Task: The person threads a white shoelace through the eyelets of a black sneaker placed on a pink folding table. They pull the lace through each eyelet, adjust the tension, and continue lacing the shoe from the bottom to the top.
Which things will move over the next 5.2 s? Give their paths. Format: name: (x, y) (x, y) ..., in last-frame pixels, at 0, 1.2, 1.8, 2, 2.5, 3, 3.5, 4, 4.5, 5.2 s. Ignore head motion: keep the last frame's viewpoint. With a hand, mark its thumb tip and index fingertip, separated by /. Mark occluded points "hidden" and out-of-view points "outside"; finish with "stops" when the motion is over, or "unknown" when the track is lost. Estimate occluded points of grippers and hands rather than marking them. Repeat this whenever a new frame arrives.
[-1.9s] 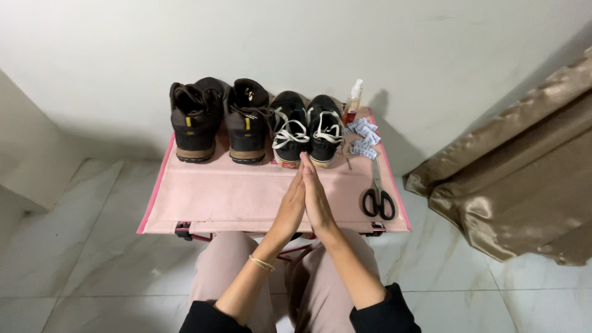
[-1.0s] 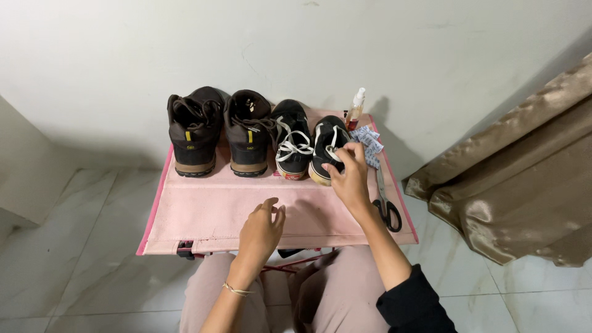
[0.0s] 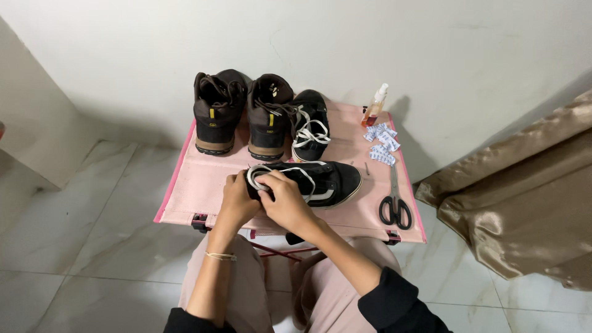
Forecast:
black sneaker with white stripe: (310, 184) (293, 187) (293, 189) (294, 188) (324, 178) (329, 174) (326, 168) (316, 162) (312, 162) (311, 163)
black sneaker with white stripe: (310, 125) (310, 125) (310, 125) (310, 124) (335, 125) (341, 126) (343, 127) stops
white shoelace: (278, 174) (307, 171) (299, 158) (294, 163) (333, 156) (340, 152) (341, 153) (341, 148) (347, 163) (330, 175)
left hand: (260, 203)/(249, 176) (242, 170)/(241, 169) (250, 174)/(235, 172) (250, 176)/(239, 175) (283, 148)/(278, 130) (305, 143)/(288, 134) (361, 238)/(371, 200) (321, 228)/(333, 213) (329, 196)/(321, 182) (277, 155)/(287, 153)
right hand: (260, 191)/(254, 181) (325, 160)/(323, 167) (317, 156)/(323, 134) (306, 153)/(315, 147) (352, 152)/(351, 146) (354, 155)/(358, 150) (345, 154)/(353, 150) (353, 153)/(359, 149) (350, 161)/(345, 169) (363, 154)/(360, 163)

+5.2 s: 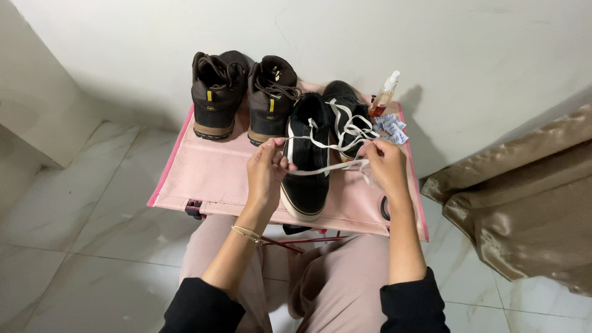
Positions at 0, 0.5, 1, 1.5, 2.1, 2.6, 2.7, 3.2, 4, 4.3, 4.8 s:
white shoelace: (328, 166) (329, 152) (347, 154) (322, 163) (328, 180) (343, 195) (342, 197) (359, 190) (363, 187) stops
left hand: (274, 142)/(285, 141) (291, 144)/(299, 152) (266, 138)/(267, 144) (315, 161)/(319, 155) (310, 173)/(310, 167) (294, 175)/(287, 170) (301, 184)/(286, 177) (298, 185)/(283, 176) (296, 178)/(284, 175) (299, 159)/(283, 168) (283, 160)/(281, 168)
right hand: (367, 145)/(363, 155) (349, 141)/(344, 157) (465, 145)/(454, 165) (319, 166)/(313, 156) (325, 174)/(320, 173) (328, 174)/(323, 172) (323, 177)/(318, 174) (306, 172)/(303, 168) (300, 170)/(299, 167) stops

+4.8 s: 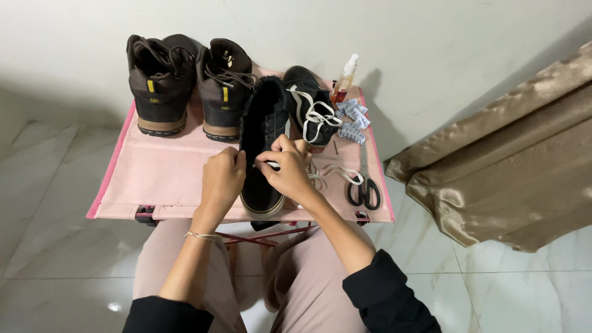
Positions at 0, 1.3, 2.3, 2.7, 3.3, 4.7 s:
white shoelace: (324, 174) (328, 175) (324, 180) (326, 177) (314, 192) (331, 178)
left hand: (241, 153)/(240, 162) (244, 151)/(246, 157) (253, 178)/(246, 172) (261, 180)/(245, 170) (263, 174)/(251, 171) (252, 175)/(254, 173)
right hand: (260, 166)/(259, 164) (261, 163)/(262, 164) (264, 170)/(264, 167) (267, 167)/(269, 162) (271, 172)/(276, 170) (265, 167)/(267, 168)

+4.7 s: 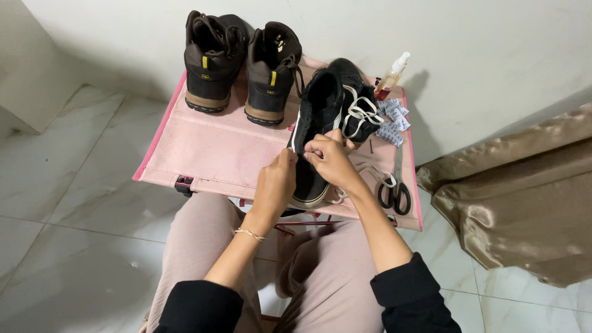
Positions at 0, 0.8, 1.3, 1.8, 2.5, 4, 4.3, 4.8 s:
white shoelace: (368, 176) (371, 175) (372, 174) (370, 174) (369, 174) (368, 174) (370, 177) (339, 191)
left hand: (291, 162)/(293, 160) (298, 156)/(292, 162) (297, 156)/(292, 160) (295, 154)/(290, 158) (294, 153)/(288, 157) (310, 157)/(298, 156) (293, 147)/(286, 152) (275, 135)/(275, 142)

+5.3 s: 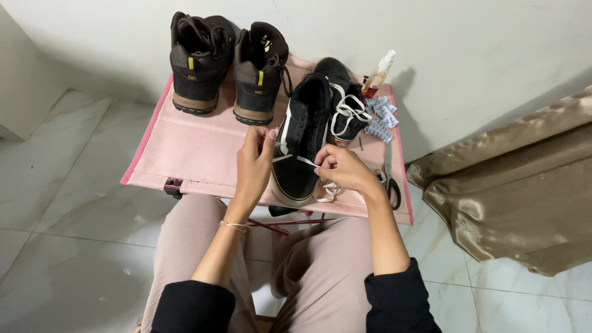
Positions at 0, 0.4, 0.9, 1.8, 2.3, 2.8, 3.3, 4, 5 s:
white shoelace: (319, 176) (326, 171) (323, 160) (316, 145) (278, 122) (278, 130) (276, 132) (261, 154) (216, 160)
left hand: (272, 132)/(270, 138) (240, 119)/(244, 125) (297, 142)/(298, 147) (273, 128)/(264, 108) (176, 115)/(195, 123) (237, 123)/(247, 133) (258, 132)/(264, 141) (225, 142)/(229, 145) (290, 159)/(289, 160)
right hand: (317, 173)/(317, 167) (330, 138)/(327, 133) (328, 140)/(315, 130) (322, 141)/(312, 124) (353, 133)/(359, 110) (325, 141)/(324, 114) (319, 145)/(316, 118) (308, 149)/(298, 148) (298, 159)/(306, 165)

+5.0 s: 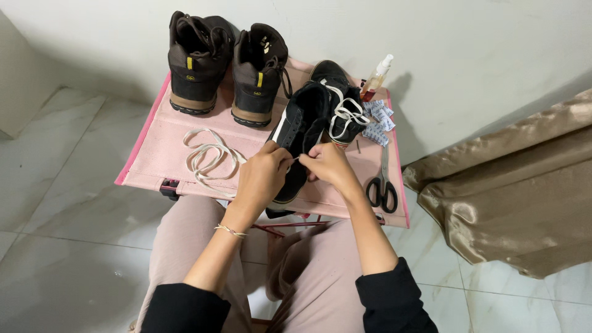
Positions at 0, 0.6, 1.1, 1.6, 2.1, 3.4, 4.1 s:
left hand: (289, 160)/(288, 161) (285, 162)/(293, 162) (289, 163)/(298, 164) (296, 163)/(299, 161) (298, 160)/(299, 158) (299, 161)/(297, 162) (281, 145)/(289, 145)
right hand: (297, 160)/(305, 166) (301, 159)/(301, 167) (311, 155)/(310, 159) (312, 155)/(312, 158) (308, 150)/(312, 154) (310, 152)/(313, 158) (319, 153)/(315, 157)

